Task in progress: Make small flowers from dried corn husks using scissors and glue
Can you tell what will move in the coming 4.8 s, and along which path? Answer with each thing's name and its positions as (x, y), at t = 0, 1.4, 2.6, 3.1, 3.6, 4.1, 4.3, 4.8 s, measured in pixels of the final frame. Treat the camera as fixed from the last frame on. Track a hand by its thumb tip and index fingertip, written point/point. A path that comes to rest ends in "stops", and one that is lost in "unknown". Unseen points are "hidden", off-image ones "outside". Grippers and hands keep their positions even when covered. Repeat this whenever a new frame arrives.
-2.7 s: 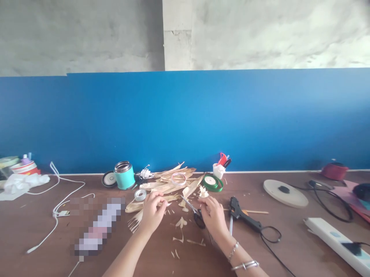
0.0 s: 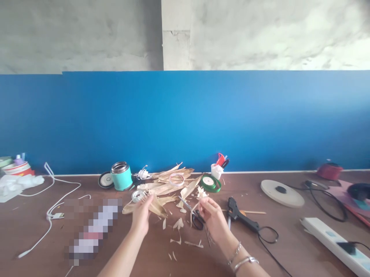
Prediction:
narrow corn husk strip: (197, 205) (186, 214) (189, 217) (189, 210) (191, 213) (190, 213) (179, 223) (181, 220)
left hand: (155, 194)/(155, 197) (187, 215)/(192, 227) (187, 226)/(183, 229) (188, 216)/(187, 230) (186, 218)/(189, 229) (185, 222)/(183, 226) (182, 215)/(180, 222) (185, 213)/(183, 222)
right hand: (201, 200)/(204, 210) (187, 211)/(193, 220) (188, 209)/(196, 218) (187, 215)/(189, 220) (191, 207)/(198, 216) (191, 206)/(198, 214) (202, 198)/(206, 208) (184, 223)/(182, 227)

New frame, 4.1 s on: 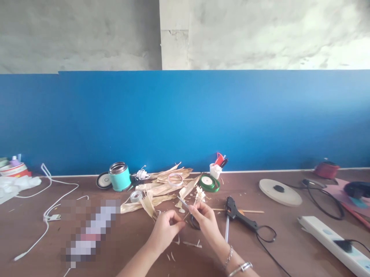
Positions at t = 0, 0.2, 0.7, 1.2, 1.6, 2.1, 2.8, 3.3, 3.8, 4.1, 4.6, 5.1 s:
narrow corn husk strip: (188, 213) (178, 224) (180, 220) (180, 219) (181, 220) (181, 220) (181, 219) (181, 217) (182, 217) (182, 218) (181, 220) (181, 221)
left hand: (184, 222)/(182, 226) (181, 215)/(178, 222) (183, 213)/(182, 222) (182, 220)/(180, 223) (177, 220)/(182, 222) (178, 217)/(182, 221) (178, 219)/(181, 222) (176, 219)/(179, 220) (179, 217)/(180, 223) (178, 219)/(180, 221) (181, 218)/(178, 223) (180, 222)/(176, 226)
right hand: (190, 206)/(196, 214) (201, 197)/(205, 208) (182, 223)/(180, 228) (182, 220)/(182, 226) (181, 221)/(186, 226) (182, 220)/(188, 223) (181, 219)/(184, 220) (182, 213)/(186, 224) (182, 213)/(186, 222) (183, 213)/(184, 223) (180, 223)/(178, 215) (182, 222)/(183, 226)

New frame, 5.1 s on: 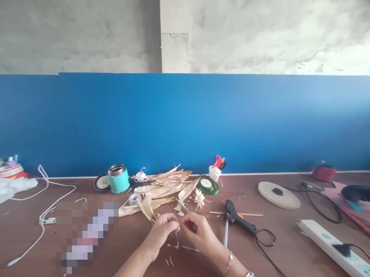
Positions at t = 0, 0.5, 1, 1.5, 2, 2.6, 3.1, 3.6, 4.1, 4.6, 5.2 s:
narrow corn husk strip: (179, 225) (180, 221) (180, 219) (180, 223) (178, 217) (180, 221) (174, 224) (163, 209) (157, 202) stops
left hand: (178, 226)/(175, 230) (179, 220)/(176, 227) (181, 217)/(181, 221) (182, 223)/(178, 226) (175, 214)/(177, 219) (180, 222)/(177, 227) (180, 224)/(175, 230) (164, 211)/(161, 216) (158, 204)/(154, 209) stops
right hand: (181, 226)/(181, 230) (181, 221)/(184, 225) (179, 224)/(179, 224) (184, 226)/(179, 225) (186, 220)/(184, 225) (188, 228)/(177, 212) (184, 232)/(172, 225) (198, 217)/(194, 217) (203, 223)/(199, 223) (197, 202)/(194, 203) (202, 199)/(200, 201)

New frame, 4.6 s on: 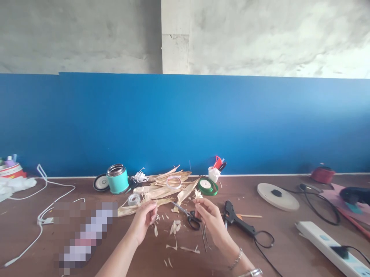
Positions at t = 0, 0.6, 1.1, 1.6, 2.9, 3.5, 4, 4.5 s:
narrow corn husk strip: (156, 202) (158, 203) (158, 203) (159, 203) (159, 203) (159, 204) (159, 204) (176, 218)
thin stem wire: (195, 199) (200, 195) (202, 195) (202, 196) (202, 196) (201, 195) (197, 198) (184, 218)
left hand: (158, 204)/(153, 211) (159, 206)/(155, 211) (159, 206)/(155, 212) (160, 206)/(155, 213) (160, 206)/(156, 214) (160, 206)/(156, 214) (160, 206)/(156, 215) (177, 219)/(173, 226)
right hand: (196, 203)/(194, 203) (201, 199)/(199, 201) (201, 199)/(200, 201) (201, 200)/(200, 202) (202, 200)/(200, 202) (203, 199)/(199, 197) (199, 202)/(195, 201) (180, 225)/(179, 209)

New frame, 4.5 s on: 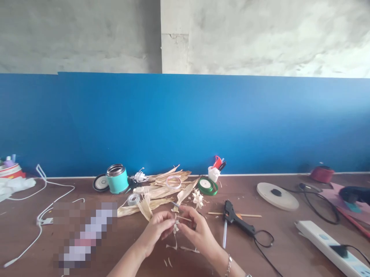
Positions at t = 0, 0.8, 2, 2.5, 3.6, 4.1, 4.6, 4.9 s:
left hand: (177, 220)/(173, 227) (181, 226)/(175, 232) (182, 221)/(176, 234) (181, 224)/(175, 229) (178, 215)/(174, 226) (181, 217)/(178, 230) (180, 219)/(176, 231) (178, 221)/(176, 230)
right hand: (180, 225)/(179, 209) (182, 226)/(180, 227) (181, 227)/(178, 231) (182, 225)/(178, 222) (196, 212)/(187, 207) (182, 227)/(179, 219) (185, 222)/(182, 226) (185, 222)/(183, 226)

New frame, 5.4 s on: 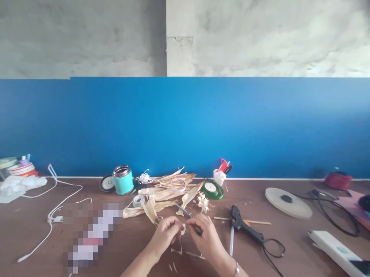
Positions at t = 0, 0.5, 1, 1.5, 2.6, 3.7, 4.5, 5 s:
left hand: (185, 222)/(183, 233) (185, 223)/(183, 236) (184, 226)/(184, 238) (183, 223)/(184, 235) (179, 227)/(185, 213) (181, 225)/(183, 228) stops

